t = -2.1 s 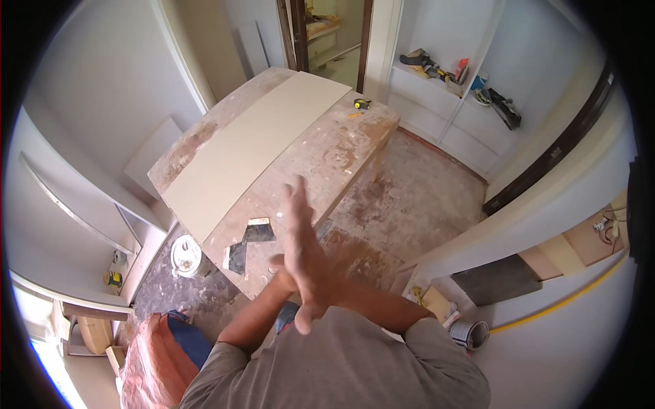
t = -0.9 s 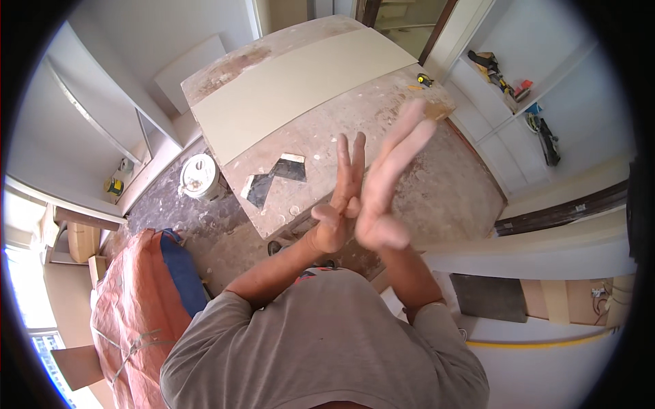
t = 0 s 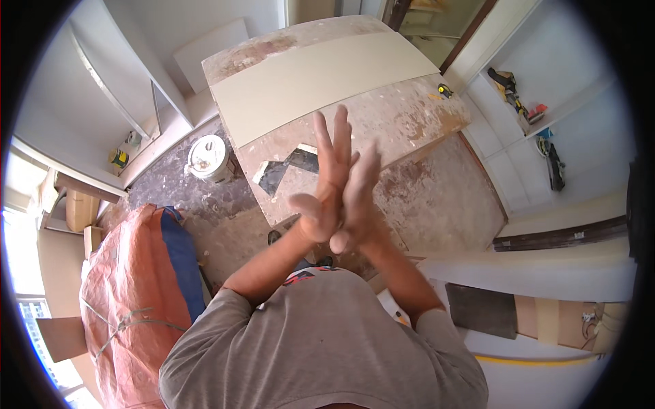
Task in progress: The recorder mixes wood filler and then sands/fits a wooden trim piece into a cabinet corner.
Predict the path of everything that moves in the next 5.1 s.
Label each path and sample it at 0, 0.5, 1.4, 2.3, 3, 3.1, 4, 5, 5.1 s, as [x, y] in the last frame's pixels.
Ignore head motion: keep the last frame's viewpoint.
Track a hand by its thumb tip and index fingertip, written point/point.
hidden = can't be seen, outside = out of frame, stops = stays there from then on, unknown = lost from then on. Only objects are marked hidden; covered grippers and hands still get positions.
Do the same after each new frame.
wide metal putty scraper with pale grip: [304, 158] [304, 158] [304, 158] [299, 156] [308, 170] [291, 175] [281, 179] [276, 169] [276, 169]
small pinkish ball of wood filler: [353, 197] [344, 194] [330, 189] [317, 109] stops
left hand: [272, 207]/[322, 116] [287, 163]/[347, 145] [260, 192]/[258, 188] [264, 192]/[268, 159] [266, 175]/[263, 174] [269, 178]/[266, 180] [271, 189]/[271, 187] stops
right hand: [335, 251]/[367, 153] [420, 152]/[420, 117] [324, 189]/[326, 196] [304, 168]/[315, 145] [310, 177]/[316, 169] [297, 188]/[300, 177] [284, 185]/[288, 182] [278, 178]/[283, 170] [278, 183]/[281, 174]

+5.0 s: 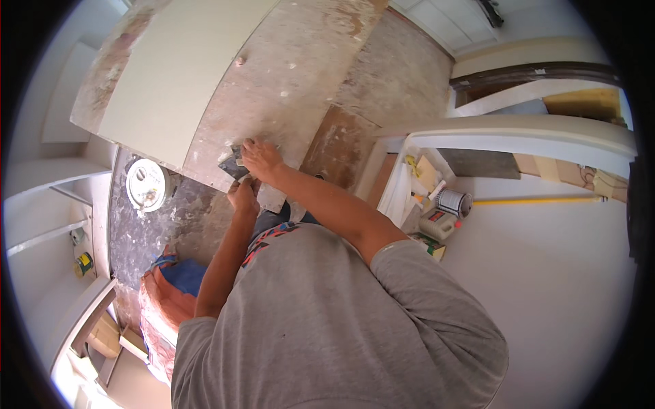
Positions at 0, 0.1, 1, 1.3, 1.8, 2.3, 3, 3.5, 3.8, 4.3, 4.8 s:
wide metal putty scraper with pale grip: [241, 154] [241, 156] [246, 167] [249, 168] [254, 171] hidden hidden [256, 171] [243, 152] [246, 150] [254, 150]
right hand: [250, 161]/[247, 150] [253, 168]/[249, 155] [254, 176]/[245, 166] [241, 169]/[233, 159] [265, 178]/[253, 172] [240, 167]/[235, 158] [247, 171]/[238, 163] [263, 179]/[260, 172] [249, 165]/[248, 158] [258, 163]/[260, 159] [266, 166]/[268, 161]

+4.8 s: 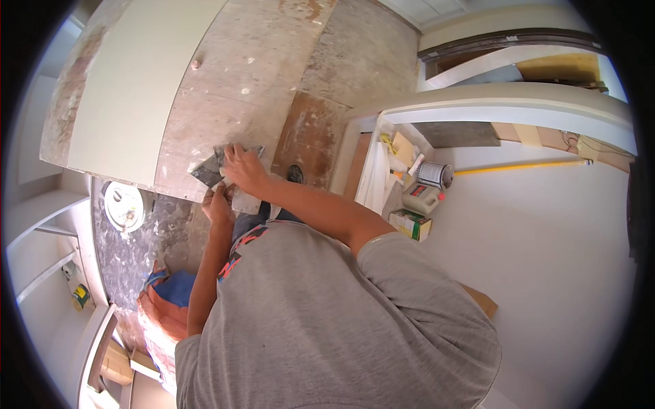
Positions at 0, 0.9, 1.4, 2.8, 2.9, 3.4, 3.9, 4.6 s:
wide metal putty scraper with pale grip: [209, 172] [212, 172] [218, 169] [208, 167] [211, 161] [235, 160] [224, 167] [238, 169]
wide metal putty scraper with pale grip: [221, 154] [240, 174] [238, 178] [231, 153] [239, 147] [251, 156] [224, 162] [257, 164]
left hand: [222, 183]/[220, 183] [211, 184]/[192, 169] [221, 182]/[217, 184] [213, 181]/[218, 174] [217, 178]/[220, 174] [233, 177]/[230, 172] [233, 178]/[234, 174] [235, 186]/[233, 184]
right hand: [236, 168]/[236, 164] [258, 181]/[244, 169] [254, 188]/[246, 176] [219, 196]/[210, 175] [222, 172]/[225, 166] [263, 157]/[254, 151] [236, 167]/[224, 162] [266, 163]/[254, 155]

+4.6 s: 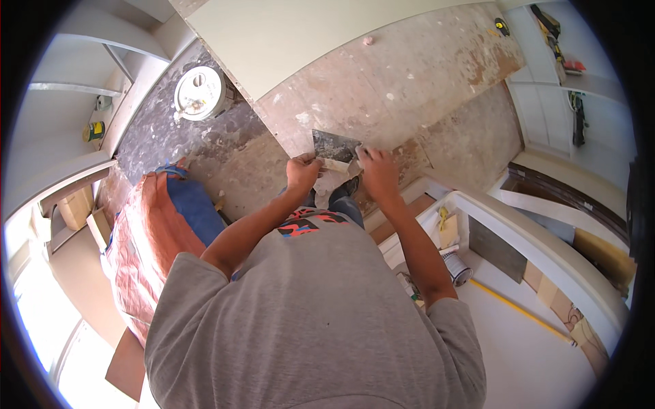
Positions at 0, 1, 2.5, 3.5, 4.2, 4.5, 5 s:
wide metal putty scraper with pale grip: [334, 149] [325, 133] [325, 141] [352, 171] [368, 152] [382, 139] [449, 158]
wide metal putty scraper with pale grip: [357, 160] [370, 142] [334, 121] [394, 154] [407, 153] [412, 165] [459, 180]
left hand: [322, 160]/[320, 157] [311, 144]/[316, 138] [325, 158]/[311, 147] [338, 164]/[348, 156] [355, 153]/[349, 141] [374, 144]/[362, 129] [442, 157]/[444, 140]
right hand: [364, 164]/[360, 151] [373, 156]/[372, 134] [336, 138]/[339, 127] [410, 139]/[397, 141] [423, 153]/[420, 152] [426, 163]/[429, 159] [470, 161]/[463, 163]

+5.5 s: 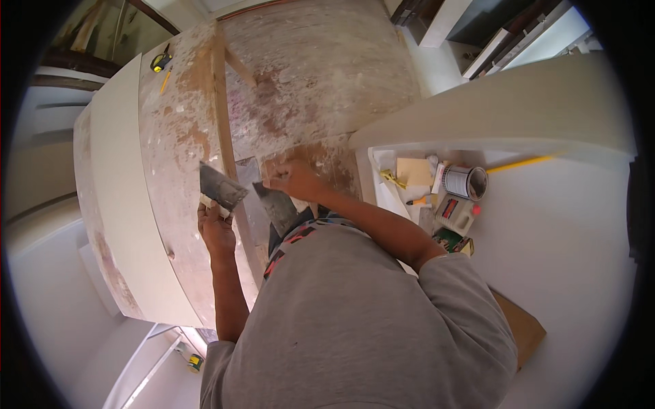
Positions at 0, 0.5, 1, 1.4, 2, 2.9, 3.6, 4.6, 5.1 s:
wide metal putty scraper with pale grip: [220, 189] [209, 182] [239, 147] [373, 204] [418, 260] [418, 260] hidden hidden hidden
wide metal putty scraper with pale grip: [276, 206] [210, 162] [250, 139] [378, 204] [421, 261] [421, 261] hidden hidden hidden
left hand: [214, 203]/[210, 194] [198, 186]/[204, 178] [228, 150]/[234, 147] [266, 142]/[274, 155] [309, 161]/[309, 159] [289, 150]/[301, 152] [218, 73]/[266, 62] outside outside
right hand: [266, 183]/[272, 185] [202, 151]/[215, 154] [252, 136]/[261, 135] [382, 203]/[387, 209] [417, 264]/[413, 267] [368, 201]/[366, 191] [243, 83]/[245, 56] outside [444, 45]/[446, 52]

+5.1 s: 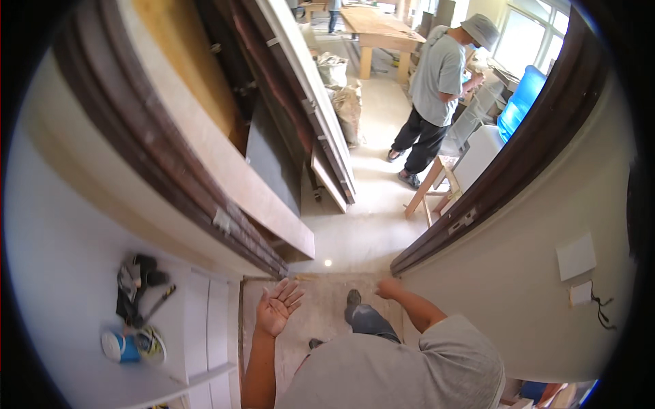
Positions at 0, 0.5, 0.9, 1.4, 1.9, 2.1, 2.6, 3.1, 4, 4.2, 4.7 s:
left hand: [266, 287]/[288, 279] [297, 302]/[296, 299] [321, 230]/[318, 231] [362, 156]/[359, 158] [361, 136]/[356, 140] [366, 131]/[361, 135] [355, 109]/[353, 114] [351, 100]/[350, 104] [366, 65]/[362, 69] [364, 65]/[360, 69] [357, 63]/[354, 68]
right hand: [378, 294]/[382, 290] [401, 273]/[402, 273] [398, 195]/[397, 193] [420, 162]/[420, 165] [424, 121]/[421, 120] [411, 104]/[410, 104] [375, 84]/[374, 85] [379, 84]/[379, 86] [390, 68]/[389, 71] [392, 66]/[392, 68] [385, 48]/[386, 50]

